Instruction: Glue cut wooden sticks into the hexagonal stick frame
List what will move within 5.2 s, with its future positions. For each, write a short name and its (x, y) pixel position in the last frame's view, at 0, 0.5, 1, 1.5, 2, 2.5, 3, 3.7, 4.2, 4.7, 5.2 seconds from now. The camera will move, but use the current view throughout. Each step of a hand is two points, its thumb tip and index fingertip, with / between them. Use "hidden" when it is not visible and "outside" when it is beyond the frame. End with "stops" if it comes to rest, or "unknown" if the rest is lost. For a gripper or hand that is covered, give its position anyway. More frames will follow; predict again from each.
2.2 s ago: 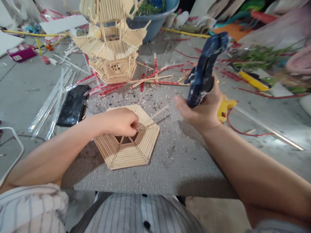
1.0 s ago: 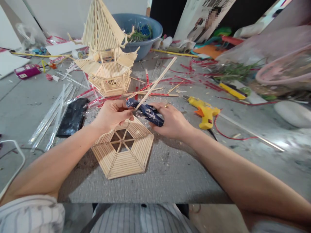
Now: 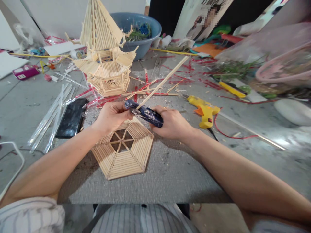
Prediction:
blue ratchet cutter: (146, 114) (146, 113) (149, 108) (159, 108) (165, 103) (147, 116) (146, 117) (146, 118) (162, 99) (170, 94) (162, 100)
short wooden stick piece: hidden hidden (130, 108) hidden hidden hidden hidden hidden (129, 121) (143, 118) (146, 121)
left hand: (136, 115)/(131, 118) (135, 114)/(132, 117) (133, 110)/(131, 114) (131, 133)/(129, 135) (128, 150)/(125, 151) (128, 151)/(123, 153) (129, 153)/(123, 152) (128, 152)/(123, 153) (134, 128)/(133, 125) (142, 119)/(139, 118) (144, 122)/(144, 124)
right hand: (151, 126)/(148, 114) (151, 125)/(152, 121) (152, 119)/(157, 122) (151, 115)/(158, 119) (158, 110)/(159, 113) (146, 129)/(146, 107) (145, 130)/(145, 109) (146, 129)/(144, 110) (153, 116)/(154, 104) (149, 116)/(153, 111) (146, 121)/(150, 116)

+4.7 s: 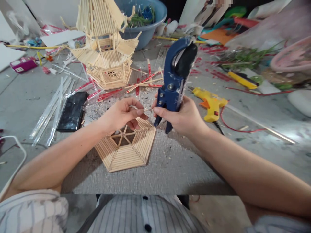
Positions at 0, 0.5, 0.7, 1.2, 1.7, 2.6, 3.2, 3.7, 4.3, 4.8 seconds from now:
blue ratchet cutter: (175, 83) (166, 90) (162, 94) (157, 99) (162, 94) (161, 95) (160, 96) (157, 100) (151, 105) (150, 108)
short wooden stick piece: (145, 110) (148, 113) (146, 119) (139, 132) hidden hidden hidden hidden (134, 105) (135, 108)
left hand: (144, 112)/(141, 110) (146, 115)/(146, 117) (146, 122)/(146, 124) (137, 136)/(136, 137) (129, 143)/(126, 145) (128, 144)/(126, 146) (129, 144)/(125, 147) (133, 132)/(131, 134) (139, 108)/(132, 109) (142, 109)/(135, 111)
right hand: (151, 108)/(155, 103) (148, 113)/(152, 108) (148, 117)/(151, 113) (148, 122)/(151, 119) (150, 117)/(155, 113) (153, 118)/(155, 113) (151, 119)/(154, 113) (155, 115)/(151, 95) (157, 115)/(148, 95) (155, 117)/(148, 103)

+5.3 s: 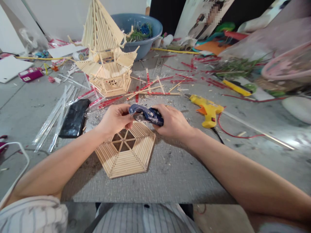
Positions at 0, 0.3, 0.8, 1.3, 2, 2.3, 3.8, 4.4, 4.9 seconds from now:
blue ratchet cutter: (149, 115) (149, 114) (149, 114) (154, 106) (149, 114) (150, 114) (153, 112) stops
short wooden stick piece: (136, 116) (136, 115) (137, 113) (137, 111) hidden hidden hidden hidden (129, 146)
left hand: (143, 118)/(134, 119) (139, 119)/(135, 122) (137, 119)/(133, 124) (138, 114)/(137, 119) (134, 119)/(133, 122) (134, 119)/(133, 123) (129, 151)/(126, 154) stops
right hand: (154, 124)/(149, 111) (155, 123)/(150, 111) (156, 123)/(153, 114) (158, 118)/(153, 105) (155, 124)/(150, 109) (156, 123)/(150, 110) (148, 121)/(157, 107) stops

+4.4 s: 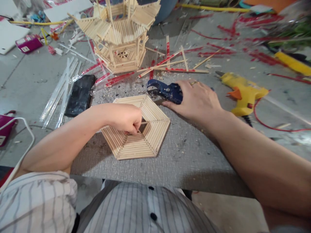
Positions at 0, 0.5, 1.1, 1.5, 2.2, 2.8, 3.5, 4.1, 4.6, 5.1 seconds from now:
short wooden stick piece: hidden (137, 128) hidden hidden hidden (148, 86) (149, 92) (148, 92) hidden hidden
left hand: (134, 133)/(132, 137) (136, 135)/(132, 135) (137, 132)/(130, 134) (135, 133)/(133, 136) (135, 134)/(131, 135) (149, 92)/(148, 93) (155, 91)/(149, 96) (152, 94)/(150, 98) stops
right hand: (160, 103)/(172, 88) (161, 104)/(171, 88) (161, 103)/(171, 88) (161, 103)/(170, 88) (161, 103)/(168, 88) (170, 98)/(170, 78) (171, 103)/(166, 87) (170, 104)/(167, 87) (168, 107)/(168, 93) (168, 107)/(169, 95)

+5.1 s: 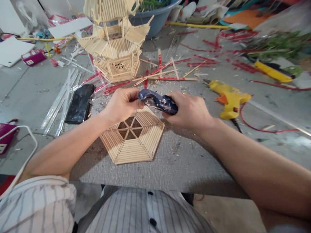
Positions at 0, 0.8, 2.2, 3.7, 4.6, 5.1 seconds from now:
short wooden stick piece: hidden (142, 99) hidden hidden (133, 132) hidden
left hand: (146, 104)/(144, 107) (148, 101)/(146, 103) (146, 105)/(144, 106) (143, 102)/(140, 108) (133, 136)/(132, 138) (131, 136)/(130, 142)
right hand: (163, 113)/(163, 102) (164, 110)/(161, 96) (162, 112)/(162, 100) (163, 113)/(162, 102) (160, 109)/(164, 96) (159, 111)/(163, 97)

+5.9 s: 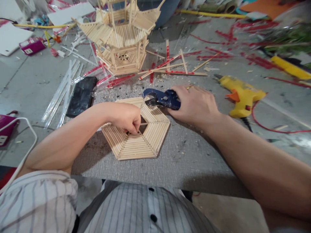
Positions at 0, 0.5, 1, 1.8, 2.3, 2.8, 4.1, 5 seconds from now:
blue ratchet cutter: (165, 99) (164, 98) (164, 99) (165, 97) (161, 91) (165, 85) stops
yellow hot glue gun: (242, 94) (242, 94) (242, 94) (242, 94) (242, 94) (242, 94) (273, 63) (195, 103)
short wooden stick piece: hidden hidden hidden hidden hidden hidden (149, 99) (147, 90)
left hand: (135, 133)/(134, 137) (135, 133)/(133, 137) (135, 134)/(131, 137) (136, 135)/(132, 135) (137, 133)/(132, 134) (139, 129)/(133, 129) (150, 101)/(148, 103) (147, 89)/(145, 95)
right hand: (165, 107)/(167, 93) (159, 107)/(167, 93) (158, 107)/(167, 93) (157, 107)/(170, 92) (157, 99)/(163, 87) (181, 80)/(188, 73) (260, 70)/(264, 74) (177, 113)/(179, 111)

